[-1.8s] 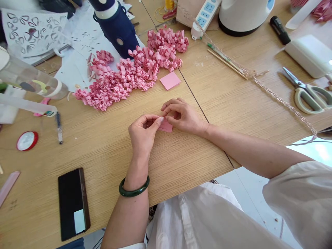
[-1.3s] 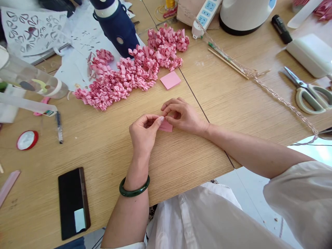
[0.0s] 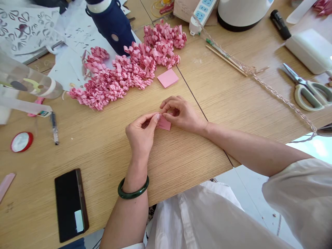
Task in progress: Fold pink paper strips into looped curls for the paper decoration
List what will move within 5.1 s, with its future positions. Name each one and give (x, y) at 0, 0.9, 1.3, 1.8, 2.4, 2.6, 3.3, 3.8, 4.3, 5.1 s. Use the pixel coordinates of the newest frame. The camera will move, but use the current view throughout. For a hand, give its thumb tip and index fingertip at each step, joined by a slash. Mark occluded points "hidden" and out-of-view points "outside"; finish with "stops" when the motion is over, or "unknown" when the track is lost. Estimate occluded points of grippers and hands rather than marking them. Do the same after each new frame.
left hand: (159, 115)/(159, 113) (159, 115)/(158, 116) (161, 117)/(159, 117) (161, 116)/(157, 117) (160, 116)/(155, 118) (160, 117)/(156, 118) (162, 117)/(157, 119) (161, 116)/(155, 118) (148, 109)/(152, 111) (158, 112)/(159, 112)
right hand: (163, 114)/(163, 116) (164, 115)/(162, 117) (164, 116)/(162, 117) (166, 108)/(161, 109) (165, 114)/(160, 114) (164, 115)/(159, 114) (164, 116)/(160, 117) (161, 115)/(161, 117) (164, 109)/(165, 113) (163, 111)/(165, 115)

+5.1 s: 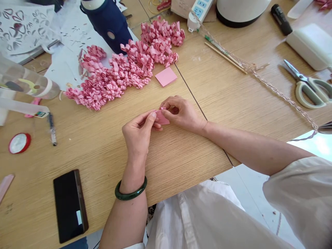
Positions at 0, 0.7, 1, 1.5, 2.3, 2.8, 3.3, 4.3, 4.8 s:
left hand: (156, 111)/(157, 111) (156, 114)/(156, 113) (157, 114)/(155, 115) (157, 114)/(155, 114) (159, 114)/(154, 115) (158, 114)/(154, 117) (158, 115)/(153, 118) (156, 113)/(156, 108) (154, 113)/(156, 110)

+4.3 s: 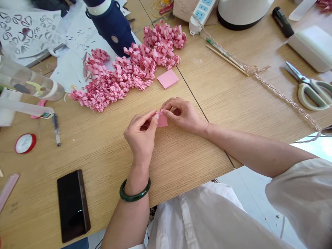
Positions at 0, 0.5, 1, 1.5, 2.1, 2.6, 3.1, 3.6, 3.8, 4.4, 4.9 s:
left hand: (158, 114)/(158, 110) (156, 115)/(158, 112) (157, 115)/(157, 113) (160, 116)/(159, 115) (160, 116)/(161, 113) (160, 116)/(160, 115) (159, 116)/(158, 116) (162, 117)/(159, 117) (164, 117)/(159, 118) (161, 117)/(158, 119) (156, 113)/(157, 110)

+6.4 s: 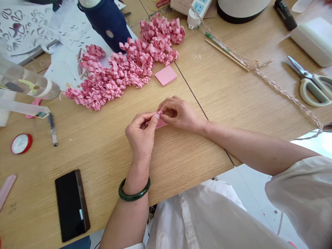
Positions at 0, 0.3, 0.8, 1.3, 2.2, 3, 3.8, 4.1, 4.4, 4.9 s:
small pink slit paper: (161, 122) (160, 121) (158, 121) (157, 118) (160, 118) (161, 118) (163, 117) (163, 119) (164, 118) (166, 117)
left hand: (157, 114)/(159, 113) (159, 114)/(158, 114) (159, 114)/(157, 114) (146, 107)/(150, 105) (156, 112)/(157, 112) (155, 113)/(151, 110) (151, 111)/(154, 108) (152, 111)/(157, 111) (155, 111)/(157, 110) (156, 112)/(157, 111)
right hand: (160, 115)/(162, 117) (162, 113)/(160, 116) (160, 112)/(160, 116) (160, 106)/(163, 110) (158, 109)/(161, 111) stops

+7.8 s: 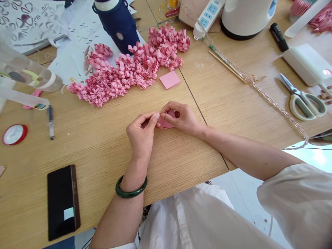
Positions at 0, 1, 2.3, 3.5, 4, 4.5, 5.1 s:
small pink slit paper: (167, 121) (167, 121) (166, 121) (166, 121) (166, 122) (165, 113) (159, 109)
left hand: (159, 113)/(159, 114) (155, 110)/(159, 113) (157, 111)/(160, 114) (153, 109)/(159, 113) (157, 112)/(160, 116) (147, 109)/(142, 100) (161, 111)/(157, 103)
right hand: (160, 115)/(163, 117) (161, 114)/(163, 116) (162, 114)/(164, 115) (161, 114)/(163, 116) (160, 115)/(163, 118) (161, 105)/(165, 108) (157, 101)/(163, 102)

